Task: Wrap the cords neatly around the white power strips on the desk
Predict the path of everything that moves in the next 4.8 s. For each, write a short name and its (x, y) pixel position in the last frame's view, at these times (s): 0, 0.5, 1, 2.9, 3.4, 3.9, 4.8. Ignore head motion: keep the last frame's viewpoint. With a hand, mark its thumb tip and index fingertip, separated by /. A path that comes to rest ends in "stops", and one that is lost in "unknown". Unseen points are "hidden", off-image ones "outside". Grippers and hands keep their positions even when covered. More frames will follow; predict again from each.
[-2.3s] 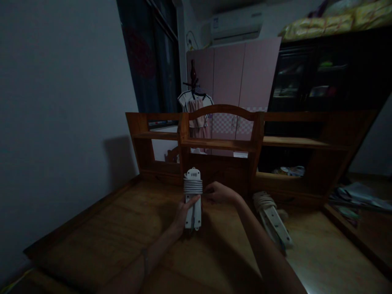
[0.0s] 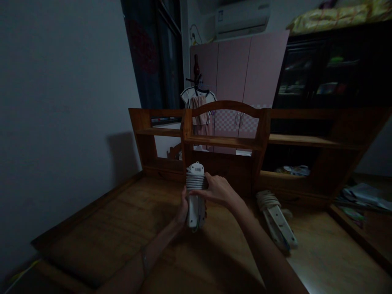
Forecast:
white power strip with wrapped gray-white cord: (196, 196) (196, 196) (197, 196) (211, 202) (214, 202) (215, 202) (195, 193)
right hand: (193, 193)/(205, 182) (203, 204)/(203, 182) (211, 195)/(210, 197) (224, 193)/(200, 184) (210, 199)/(212, 198) (209, 198)/(214, 196) (199, 194)/(204, 190)

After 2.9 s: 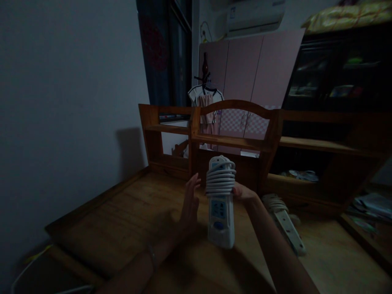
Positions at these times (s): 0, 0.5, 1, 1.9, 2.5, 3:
white power strip with wrapped gray-white cord: (220, 202) (221, 202) (223, 202) (201, 191) (202, 196) (208, 193)
left hand: (196, 196)/(197, 178) (213, 203)/(202, 179) (210, 199)/(205, 182) (193, 184)/(199, 183) (188, 181)/(202, 182) (193, 184)/(200, 183)
right hand: (236, 194)/(209, 184) (218, 199)/(219, 198) (217, 198)/(221, 196) (206, 192)/(210, 189) (193, 196)/(209, 190) (202, 189)/(214, 184)

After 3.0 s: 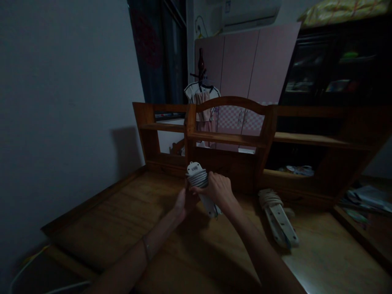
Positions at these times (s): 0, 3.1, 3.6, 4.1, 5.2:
white power strip with wrapped gray-white cord: (204, 189) hidden (319, 228) (317, 227) hidden
left hand: (189, 181)/(196, 180) (200, 188)/(206, 181) (202, 189)/(206, 181) stops

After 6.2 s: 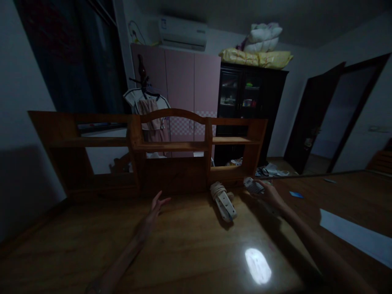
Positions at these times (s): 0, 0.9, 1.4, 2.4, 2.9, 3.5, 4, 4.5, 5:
white power strip with wrapped gray-white cord: (258, 193) (253, 200) (248, 200) (244, 199) (240, 195) (241, 196) (243, 199) (243, 197) (244, 199)
left hand: (158, 201)/(161, 193) (162, 201)/(163, 193) (162, 201)/(163, 192) (162, 202)/(163, 193) (162, 204)/(163, 194) (163, 203)/(163, 195) stops
right hand: (255, 194)/(255, 182) (246, 200)/(248, 186) (240, 197)/(243, 186) (238, 194)/(241, 184) (239, 205)/(236, 191) (239, 206)/(234, 194) (240, 199)/(242, 187) (236, 193)/(243, 194) (237, 193)/(245, 196)

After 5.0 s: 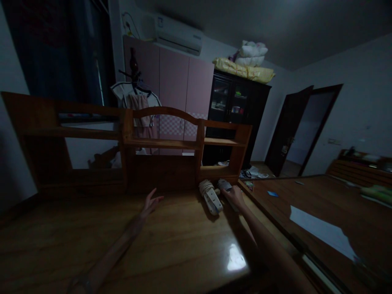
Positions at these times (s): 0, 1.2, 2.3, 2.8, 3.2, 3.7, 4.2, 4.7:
left hand: (157, 197)/(155, 190) (169, 201)/(165, 206) (166, 214)/(169, 211) (170, 216)/(169, 217) stops
right hand: (223, 189)/(230, 192) (199, 192)/(203, 197) (181, 219)/(178, 214) (180, 223)/(175, 211) stops

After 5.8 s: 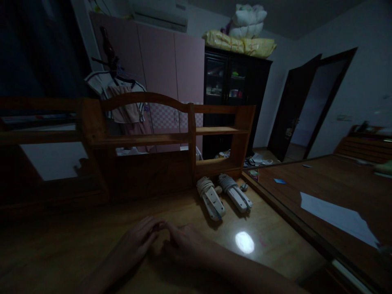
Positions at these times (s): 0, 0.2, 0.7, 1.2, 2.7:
left hand: (157, 233)/(164, 222) (157, 232)/(164, 222) (157, 231)/(165, 220) (157, 232)/(165, 222) (153, 222)/(160, 217)
right hand: (168, 248)/(162, 226) (168, 249)/(162, 226) (168, 247)/(162, 225) (168, 248)/(162, 226) (182, 216)/(178, 209)

